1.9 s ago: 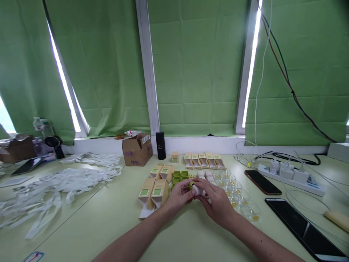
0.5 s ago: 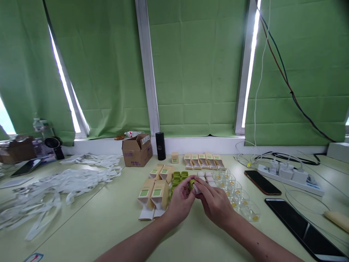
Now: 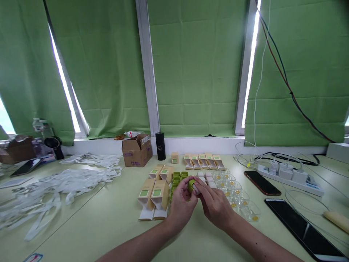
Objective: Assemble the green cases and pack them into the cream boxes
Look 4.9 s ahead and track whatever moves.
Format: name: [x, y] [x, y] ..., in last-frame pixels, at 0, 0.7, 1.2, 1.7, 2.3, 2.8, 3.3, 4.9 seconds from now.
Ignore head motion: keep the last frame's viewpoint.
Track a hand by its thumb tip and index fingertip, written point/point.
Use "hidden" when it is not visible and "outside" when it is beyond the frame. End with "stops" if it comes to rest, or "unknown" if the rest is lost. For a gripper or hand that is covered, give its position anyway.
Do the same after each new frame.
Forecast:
pale pink rounded insert: [195, 188] [195, 189] [194, 188] [194, 188] [196, 182] [197, 179] hidden hidden
left hand: [199, 192]/[195, 178] [202, 194]/[197, 176] [201, 189]/[199, 178] [200, 189]/[198, 178] [189, 181]/[194, 176] [187, 191]/[195, 180] [193, 190]/[194, 178] unknown
right hand: [203, 193]/[194, 182] [200, 193]/[194, 183] [198, 193]/[193, 185] [198, 194]/[194, 183] [200, 191]/[199, 179] [200, 184]/[200, 179] [201, 182]/[200, 188] [219, 173]/[220, 174]

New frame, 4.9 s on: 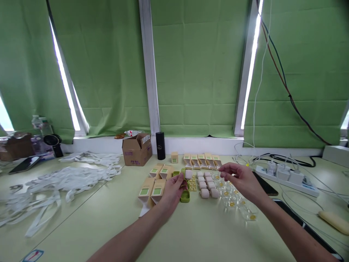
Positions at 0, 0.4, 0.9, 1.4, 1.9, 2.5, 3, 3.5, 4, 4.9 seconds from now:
green case lid with yellow ring: hidden [182, 174] [182, 173] [180, 172] [179, 172] [181, 171] [185, 175] [188, 177] [189, 178] [191, 179]
pale pink rounded insert: hidden [187, 173] [188, 173] [185, 171] [183, 171] [185, 173] [189, 177] [192, 181] [192, 182] hidden
clear case cover with yellow sticker: [249, 213] [249, 212] [247, 209] [200, 174] [199, 180] [196, 187] stops
right hand: [219, 172]/[220, 173] [252, 209]/[247, 206] [254, 213]/[251, 214] [204, 182]/[204, 173] [200, 182]/[202, 173] [196, 194]/[195, 179] [197, 186]/[200, 176] stops

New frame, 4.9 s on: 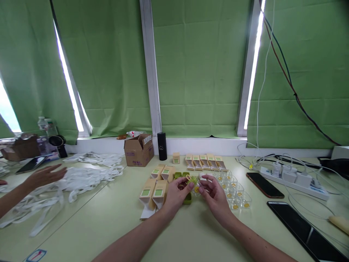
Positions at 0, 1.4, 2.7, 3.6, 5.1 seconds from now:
green case lid with yellow ring: [193, 180] [196, 180] [197, 181] [201, 198] [201, 203]
clear case cover with yellow sticker: [197, 187] [198, 187] [199, 188] [200, 203] [201, 211]
left hand: [196, 183]/[193, 180] [197, 189]/[194, 177] [198, 187]/[192, 175] [200, 209]/[203, 194] [186, 170]/[189, 167]
right hand: [200, 187]/[202, 178] [201, 186]/[200, 174] [202, 187]/[203, 177] [210, 186]/[211, 175] [209, 185]/[208, 178]

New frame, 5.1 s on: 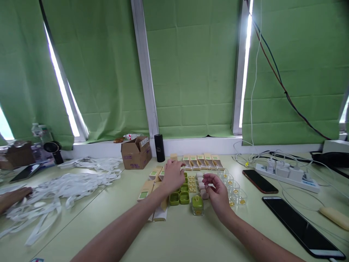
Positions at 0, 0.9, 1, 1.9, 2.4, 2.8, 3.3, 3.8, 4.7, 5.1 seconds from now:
cream box with green label: [187, 162] [187, 159] [186, 159] [188, 159] [199, 161] [196, 169] [199, 180] [194, 189] [194, 175] [188, 171]
left hand: [183, 170]/[186, 167] [191, 167]/[189, 164] [191, 167]/[188, 164] [184, 174]/[185, 161] [191, 193]/[198, 175] [189, 183]/[185, 169] [188, 187]/[187, 173] [183, 188]/[187, 188] [188, 187]/[183, 171] [184, 180]/[180, 172]
right hand: [205, 185]/[204, 177] [203, 183]/[203, 178] [204, 183]/[203, 178] [201, 174]/[202, 170] [200, 170]/[201, 164] [197, 180]/[199, 167] [199, 187]/[200, 173] [204, 191]/[199, 192] [196, 187]/[200, 172] [199, 189]/[197, 174]

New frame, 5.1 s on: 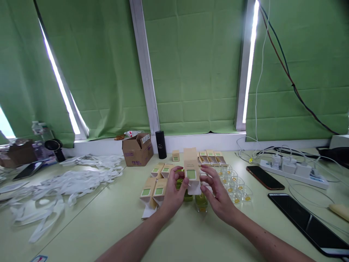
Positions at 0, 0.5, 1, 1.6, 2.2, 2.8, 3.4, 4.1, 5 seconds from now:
cream box with green label: [191, 168] [195, 169] [193, 172] [193, 173] [196, 174] [197, 172] [194, 174] stops
left hand: [187, 177]/[183, 169] [189, 183]/[184, 168] [190, 183]/[190, 173] [191, 181]/[191, 173] [193, 184]/[194, 175] [205, 203]/[195, 170] unknown
right hand: [203, 186]/[201, 171] [206, 180]/[199, 171] [203, 184]/[198, 174] [201, 184]/[198, 174] [201, 182]/[200, 175] [202, 180]/[202, 172] [203, 181]/[198, 173] [202, 186]/[196, 176] [201, 185]/[196, 176]

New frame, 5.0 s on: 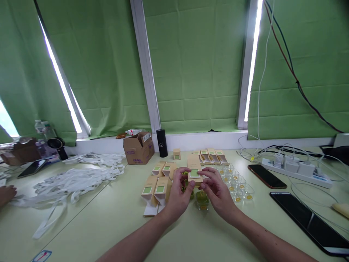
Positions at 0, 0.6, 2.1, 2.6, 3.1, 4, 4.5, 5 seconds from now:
green case lid with yellow ring: [202, 197] [202, 197] [202, 197] [202, 197] [206, 195] [213, 169] [206, 173] [203, 178]
pale pink rounded insert: hidden hidden hidden hidden hidden hidden [202, 173] [198, 180]
clear case cover with yellow sticker: [202, 206] [202, 206] [202, 206] [202, 206] [206, 204] [207, 173] [200, 175] [196, 182]
cream box with green label: [194, 173] [194, 173] [189, 166] [188, 172] [193, 182] [198, 199] stops
left hand: [194, 180]/[190, 172] [193, 179]/[190, 174] [186, 175]/[179, 162] [187, 173]/[182, 166] [188, 187]/[190, 175] [190, 198]/[188, 180] [188, 192]/[192, 186] [193, 192]/[197, 187]
right hand: [202, 183]/[198, 174] [203, 182]/[197, 176] [202, 191]/[197, 172] [205, 189]/[202, 189] [209, 204]/[208, 197] [212, 171]/[212, 164] [210, 176]/[207, 167] [205, 182]/[201, 171]

